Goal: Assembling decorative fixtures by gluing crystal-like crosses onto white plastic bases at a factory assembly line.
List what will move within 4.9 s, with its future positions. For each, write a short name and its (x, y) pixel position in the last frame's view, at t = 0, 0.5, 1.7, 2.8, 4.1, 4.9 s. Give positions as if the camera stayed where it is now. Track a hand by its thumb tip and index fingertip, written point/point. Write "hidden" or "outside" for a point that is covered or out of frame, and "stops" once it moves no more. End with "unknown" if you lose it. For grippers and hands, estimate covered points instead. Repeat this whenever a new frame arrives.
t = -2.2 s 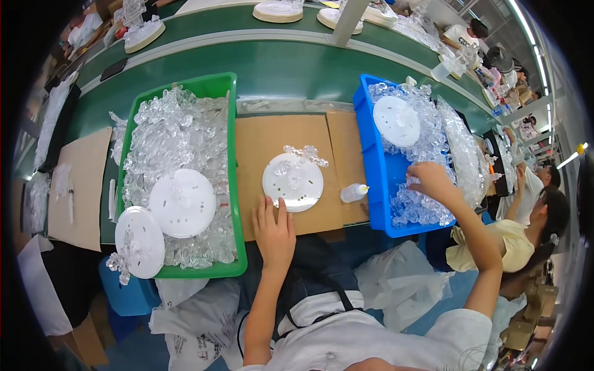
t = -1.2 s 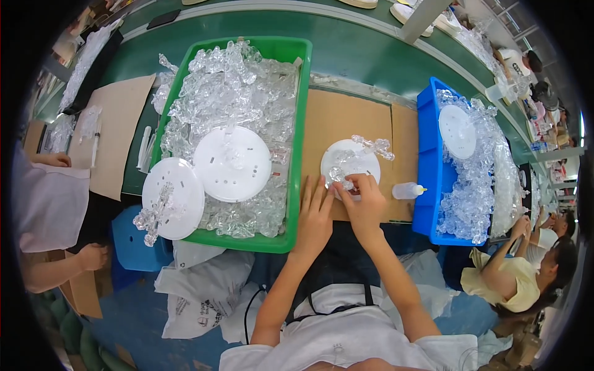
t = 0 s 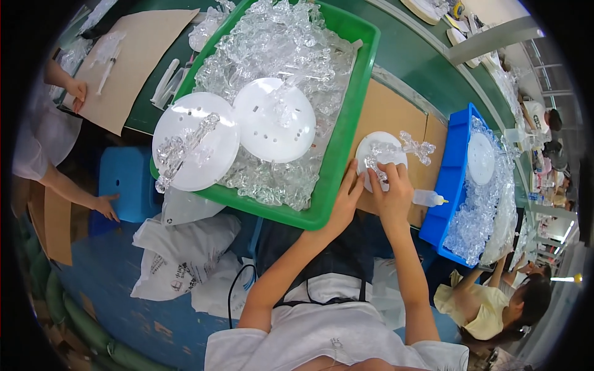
white round base with crystal cross: (381, 160) (381, 162) (400, 171) (399, 172) (399, 172) (401, 180)
glue bottle with yellow nozzle: (428, 198) (428, 198) (399, 232) (398, 227) (390, 228) (401, 240)
small clear crystal figurine: (377, 170) (413, 193) stops
left hand: (351, 194)/(360, 174) (353, 193)/(360, 174) (382, 198)/(394, 182) (384, 193)/(392, 180) (383, 192)/(392, 180) (376, 219)/(394, 207)
right hand: (372, 170)/(380, 168) (383, 192)/(395, 178) (384, 239)/(402, 228) (387, 233)/(397, 224) (379, 235)/(389, 224) (392, 245)/(400, 234)

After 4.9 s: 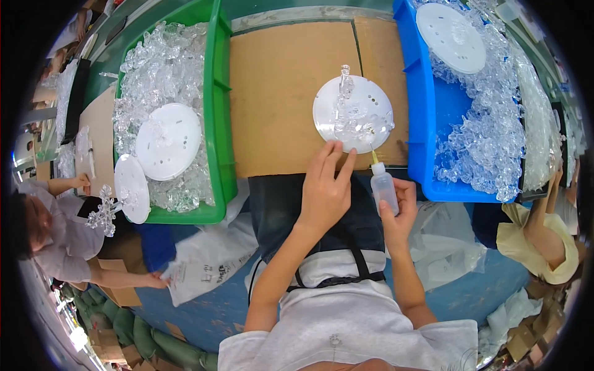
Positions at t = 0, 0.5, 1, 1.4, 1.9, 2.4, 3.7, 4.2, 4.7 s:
glue bottle with yellow nozzle: (383, 189) (377, 188) (375, 190) (383, 192) (372, 185) (369, 185) (363, 186) (370, 191) (384, 186)
left hand: (341, 174)/(353, 152) (337, 171)/(355, 146) (347, 169)/(373, 136) (346, 164)/(368, 135) (332, 143)/(330, 123) (351, 142)/(343, 121) (351, 139)/(342, 119) (353, 141)/(345, 122) (355, 141)/(343, 129)
right hand: (377, 199)/(388, 181) (371, 196)/(383, 180) (369, 199)/(382, 183) (378, 201)/(390, 185) (364, 194)/(377, 178) (363, 195)/(376, 177) (360, 197)/(368, 180) (364, 201)/(375, 182) (378, 196)/(390, 178)

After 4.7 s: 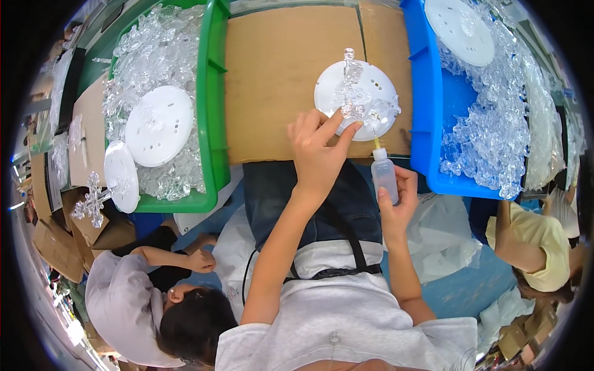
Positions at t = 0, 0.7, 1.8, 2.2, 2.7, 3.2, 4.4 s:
white round base with crystal cross: (356, 99) (354, 100) (353, 82) (350, 79) (350, 79) (350, 79) (354, 85)
left hand: (356, 128)/(344, 115) (346, 155)/(346, 131) (404, 127)/(401, 117) (393, 131)/(400, 119) (392, 129)/(404, 122) (391, 129)/(403, 122) (407, 122)/(402, 117)

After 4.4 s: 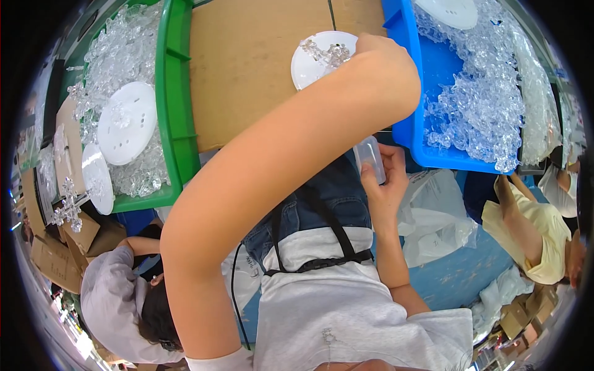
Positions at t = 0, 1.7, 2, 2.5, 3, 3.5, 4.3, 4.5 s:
white round base with crystal cross: (325, 58) outside outside outside outside hidden hidden hidden
white round base with crystal cross: (127, 123) (127, 123) (117, 103) (232, 86) (264, 80) (244, 97) (248, 88) (248, 88)
glue bottle with yellow nozzle: (368, 160) (359, 59) (357, 48) stops
small clear crystal figurine: hidden hidden hidden hidden hidden (143, 7) (292, 132) (281, 124)
left hand: (385, 92)/(379, 87) (103, 91)/(71, 87) (108, 82)/(94, 81) (279, 74)/(272, 50) (256, 72)/(226, 40) (289, 137)/(270, 108) (282, 148)/(269, 121) (281, 149)/(257, 122)
right hand: (366, 165)/(375, 148) (351, 71)/(379, 48) (357, 113)/(393, 78) outside (168, 38)/(167, 21) (149, 7)/outside (290, 155)/(293, 114) (289, 128)/(291, 99)

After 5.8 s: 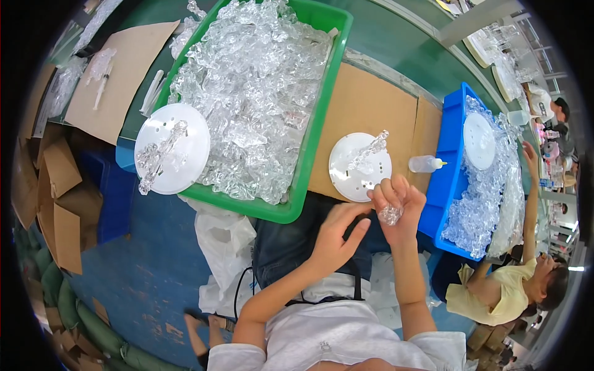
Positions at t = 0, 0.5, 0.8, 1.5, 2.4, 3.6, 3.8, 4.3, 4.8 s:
small clear crystal figurine: (391, 214) (371, 198) (376, 184) (358, 173) (360, 174) (350, 165) stops
small clear crystal figurine: hidden hidden hidden hidden hidden (446, 208) (381, 201) (372, 179) (371, 176)
left hand: (367, 224)/(367, 204) (350, 207)/(351, 190) (336, 207)/(348, 186) (337, 211)/(350, 189) (344, 207)/(353, 191) (355, 221)/(361, 200) (365, 217)/(368, 198) (340, 205)/(350, 190) (338, 204)/(349, 189)
right hand: (409, 188)/(403, 199) (376, 196)/(375, 192) (390, 177)/(377, 177) (355, 174)/(369, 176) (352, 172)/(370, 176) (462, 208)/(461, 202) (392, 204)/(396, 195) (370, 176)/(381, 182) (370, 174)/(381, 180)

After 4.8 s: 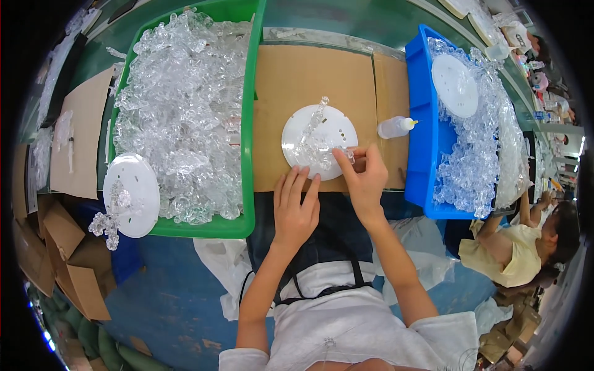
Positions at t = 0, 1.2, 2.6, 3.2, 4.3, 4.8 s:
white round base with crystal cross: (319, 142) (321, 141) (317, 139) (317, 139) (325, 137) (332, 139)
glue bottle with yellow nozzle: (395, 127) (395, 125) (358, 199) (355, 204) (366, 199) (352, 204)
small clear crystal figurine: (306, 152) (306, 152) (306, 152) (306, 152) (306, 152) (321, 151)
left hand: (312, 194)/(318, 175) (324, 189)/(326, 168) (320, 169)/(319, 150) (316, 173)/(320, 152) (323, 188)/(329, 169) (325, 164)/(317, 140)
right hand: (337, 153)/(351, 156) (379, 131)/(406, 122) (347, 211)/(358, 190) (345, 217)/(355, 194) (359, 211)/(366, 190) (344, 217)/(353, 192)

